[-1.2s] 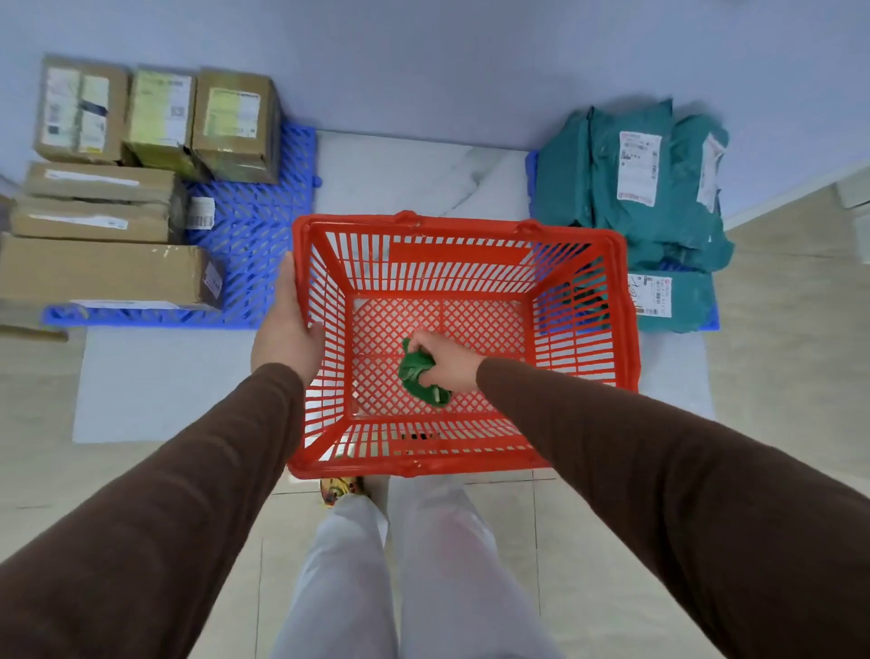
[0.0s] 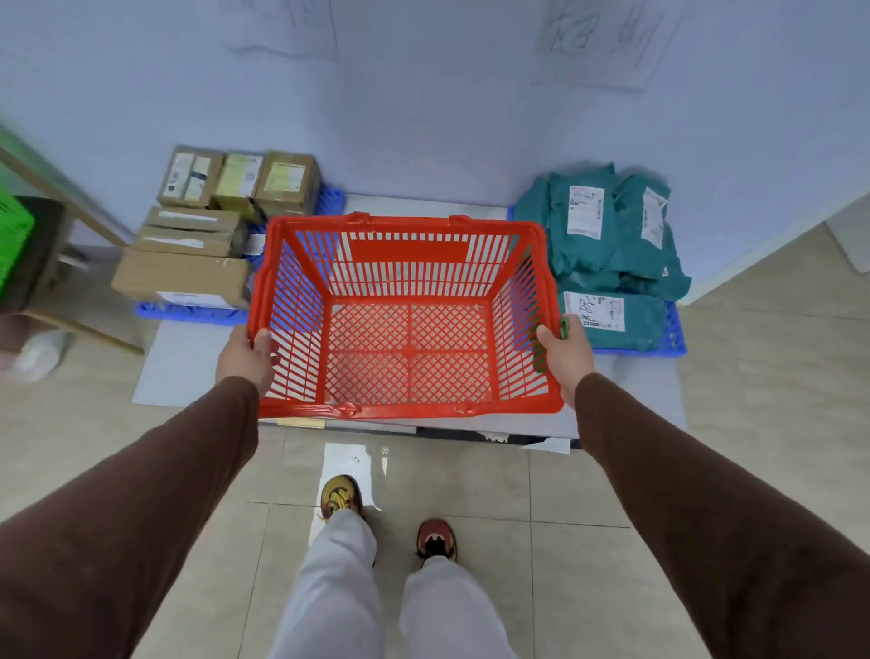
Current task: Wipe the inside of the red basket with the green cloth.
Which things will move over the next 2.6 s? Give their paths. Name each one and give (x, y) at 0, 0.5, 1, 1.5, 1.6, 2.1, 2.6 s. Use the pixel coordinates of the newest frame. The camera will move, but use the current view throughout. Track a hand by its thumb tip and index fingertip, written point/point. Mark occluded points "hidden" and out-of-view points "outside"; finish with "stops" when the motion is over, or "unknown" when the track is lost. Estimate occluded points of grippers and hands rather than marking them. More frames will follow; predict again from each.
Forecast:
red plastic basket: (408, 319) (97, 250) outside outside outside outside outside
green cloth: (546, 345) (348, 212) outside outside outside outside outside
left hand: (260, 326)/(262, 337) outside outside outside outside outside outside
right hand: (541, 327)/(544, 325) (329, 198)/(334, 190) outside outside outside outside outside

